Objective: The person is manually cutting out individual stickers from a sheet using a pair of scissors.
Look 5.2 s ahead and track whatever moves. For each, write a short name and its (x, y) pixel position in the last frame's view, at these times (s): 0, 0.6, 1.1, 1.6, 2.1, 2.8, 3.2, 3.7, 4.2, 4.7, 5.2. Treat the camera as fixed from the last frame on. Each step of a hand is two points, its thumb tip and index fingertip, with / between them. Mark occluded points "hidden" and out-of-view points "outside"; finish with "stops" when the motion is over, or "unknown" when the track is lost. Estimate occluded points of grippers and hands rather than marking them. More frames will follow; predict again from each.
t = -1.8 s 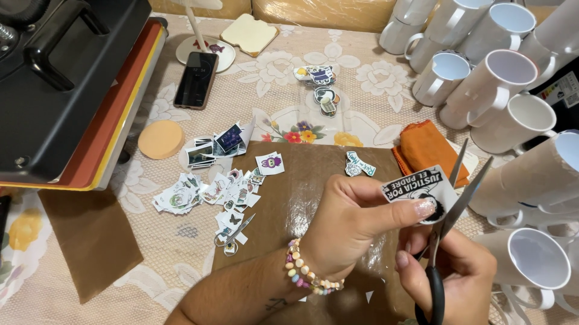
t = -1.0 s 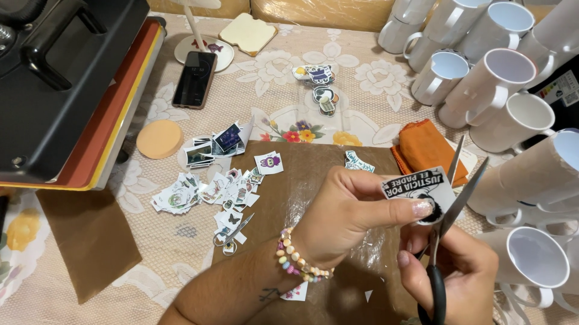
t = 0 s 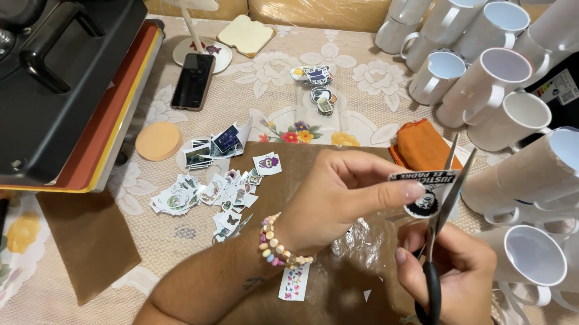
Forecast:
black-handled scissors: (432, 233) (426, 239) (426, 242) (424, 246) (422, 243) (428, 243) (431, 244) stops
black-and-white 'Justicia por el Padre' sticker: (422, 190) (416, 201) (417, 200) (416, 203) (413, 204) (419, 208) (421, 212) (417, 214) (419, 213) (426, 214) (427, 215)
left hand: (417, 195)/(419, 187) (410, 200)/(412, 198) (415, 200)/(411, 196) (418, 204)/(412, 199) (415, 205)/(404, 202) (420, 206)/(413, 204) (420, 210)/(409, 208) (420, 214)/(409, 209) (417, 213)/(413, 212) (422, 218)/(415, 220) (423, 218)/(415, 227)
right hand: (397, 250)/(412, 257) (391, 255)/(409, 260) (391, 259)/(412, 268) (394, 266)/(412, 273) (392, 267)/(410, 272) (396, 264)/(408, 266) (396, 264)/(397, 252) (398, 266)/(402, 257) (402, 262)/(404, 257) (403, 260)/(407, 256) (400, 257)/(406, 256)

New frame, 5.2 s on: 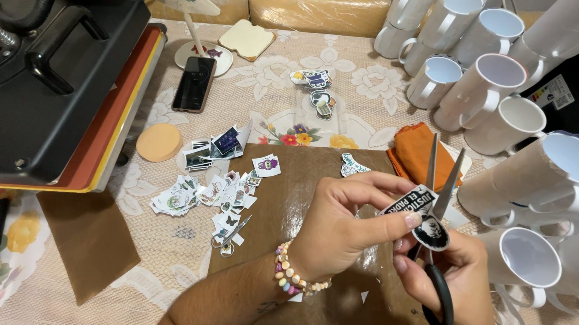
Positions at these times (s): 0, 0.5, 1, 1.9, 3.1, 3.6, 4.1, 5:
black-handled scissors: (429, 244) (430, 240) (430, 235) (436, 234) (432, 246) (435, 235) (433, 233) (437, 234)
black-and-white 'Justicia por el Padre' sticker: (420, 215) (422, 218) (420, 222) (428, 226) (406, 230) (411, 210) (407, 212) (409, 219)
left hand: (417, 218)/(409, 227) (422, 231)/(416, 228) (416, 209)/(419, 204) (422, 214)/(425, 212) (414, 215)/(407, 216) (421, 199)/(426, 195) (420, 202)/(427, 189) (424, 211)/(432, 198)
right hand: (396, 258)/(401, 256) (396, 255)/(405, 259) (394, 253)/(398, 248) (399, 252)/(409, 256) (404, 270)/(398, 254) (402, 252)/(405, 230) (399, 252)/(403, 232) (404, 252)/(415, 255)

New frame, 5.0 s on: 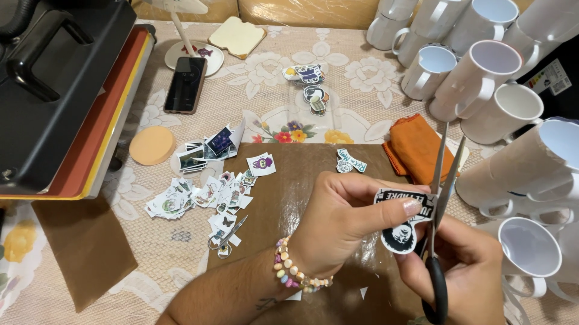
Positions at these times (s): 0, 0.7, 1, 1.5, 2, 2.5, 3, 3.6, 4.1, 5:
black-handled scissors: (432, 229) (433, 234) (433, 237) (444, 247) (406, 243) (397, 245) (407, 244) (426, 242) (373, 216) (368, 225)
black-and-white 'Justicia por el Padre' sticker: (401, 216) (393, 204) (389, 192) (333, 189) (314, 184) (341, 172) stops
round yellow sticker: hidden hidden hidden (334, 210) (334, 210) (334, 210) (334, 210) (334, 207) (322, 195) (337, 212)
white paper scrap: hidden hidden hidden (343, 253) (343, 253) (343, 253) (408, 292) (433, 272) stops
left hand: (416, 207)/(424, 193) (413, 198)/(395, 212) (412, 189)/(404, 199) (341, 197)/(341, 199) (305, 194)/(309, 179) (340, 190)/(321, 193) (382, 321)/(392, 293) (336, 213)/(338, 184) (329, 191)/(330, 186) (346, 207)/(332, 229)
right hand: (399, 248)/(410, 252) (398, 255)/(412, 257) (399, 259)/(415, 264) (412, 273)/(426, 239) (383, 243)/(400, 222) (375, 252)/(393, 231) (388, 249)/(390, 250) (408, 241)/(404, 248) (362, 214)/(353, 227) (344, 231)/(358, 231)

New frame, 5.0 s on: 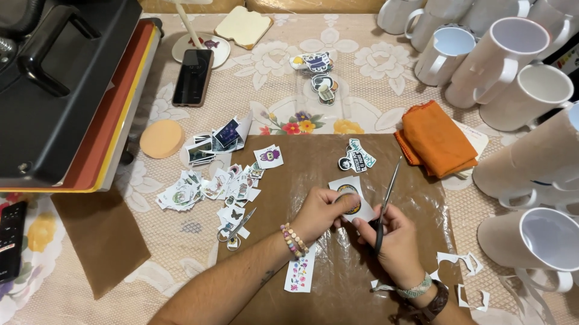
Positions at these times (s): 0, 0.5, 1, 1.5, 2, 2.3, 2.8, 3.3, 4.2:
black-handled scissors: (381, 215) (394, 213) (409, 214) (409, 234) (393, 241) (393, 241) (393, 241) (393, 241) (386, 240)
round yellow sticker: (349, 202) (357, 204) (362, 215) (364, 200) (365, 201) (363, 206) (365, 207) (366, 208) (347, 202)
left hand: (358, 197)/(344, 219) (360, 200)/(355, 210) (366, 216)/(366, 212) (370, 195)/(371, 198) (379, 191)/(372, 211) (380, 197)/(373, 219) (379, 198)/(377, 216) (380, 199)/(374, 218) (370, 199)/(362, 220)
right hand: (356, 221)/(371, 221) (368, 216)/(382, 216) (380, 212)/(394, 211) (375, 246)/(396, 247) (355, 255)/(376, 262) (355, 253)/(377, 264) (354, 252)/(376, 259) (356, 252)/(378, 263) (351, 251)/(373, 267)

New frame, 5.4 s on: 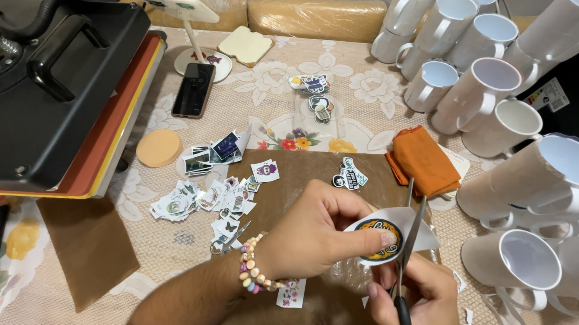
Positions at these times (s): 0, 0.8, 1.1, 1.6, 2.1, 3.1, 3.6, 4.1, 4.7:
black-handled scissors: (400, 271) (403, 281) (412, 276) (409, 274) (406, 272) (408, 277) (408, 282) (403, 286) (407, 276)
round yellow sticker: (377, 239) (377, 248) (393, 236) (394, 232) (389, 242) (387, 242) (384, 245) (376, 249) (389, 226)
left hand: (396, 241)/(391, 257) (393, 252)/(375, 257) (416, 259)/(408, 266) (410, 230)/(400, 255) (406, 242)/(416, 237) (403, 246)/(396, 255) (398, 251)/(398, 252) (389, 259)/(379, 259) (402, 222)/(405, 219)
right hand: (368, 280)/(388, 292) (370, 295)/(397, 313) (379, 287)/(400, 306) (375, 283)/(396, 298) (373, 286)/(390, 293) (377, 291)/(395, 303) (378, 299)/(397, 311) (376, 307)/(400, 323) (373, 287)/(387, 296)

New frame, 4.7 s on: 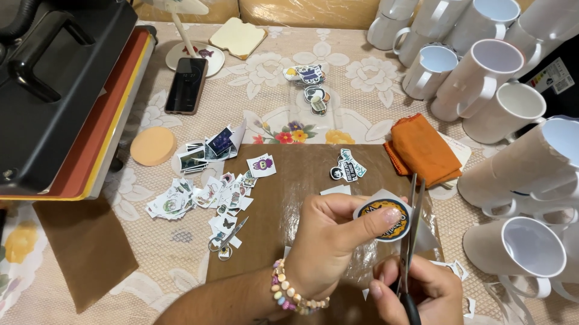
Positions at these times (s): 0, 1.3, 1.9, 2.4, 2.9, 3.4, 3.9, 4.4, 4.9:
black-handled scissors: (404, 269) (404, 262) (406, 267) (409, 274) (413, 270) (415, 268) (414, 271) (414, 274) (414, 281)
round yellow sticker: (384, 219) (382, 232) (382, 234) (382, 237) (392, 230) (393, 238) (390, 240) (389, 242) (388, 247)
left hand: (396, 215)/(400, 211) (402, 227)/(387, 261) (400, 234)/(398, 245) (397, 241)/(396, 239) (403, 225)/(393, 245) (408, 233)/(389, 264) (405, 237)/(393, 260) (408, 243)/(406, 260) (404, 248)/(403, 244)
right hand: (370, 281)/(385, 290) (373, 278)/(390, 285) (375, 284)/(389, 291) (377, 290)/(393, 302) (380, 283)/(393, 291) (385, 287)/(395, 289) (384, 287)/(395, 292) (385, 289)/(395, 295) (386, 297)/(395, 303)

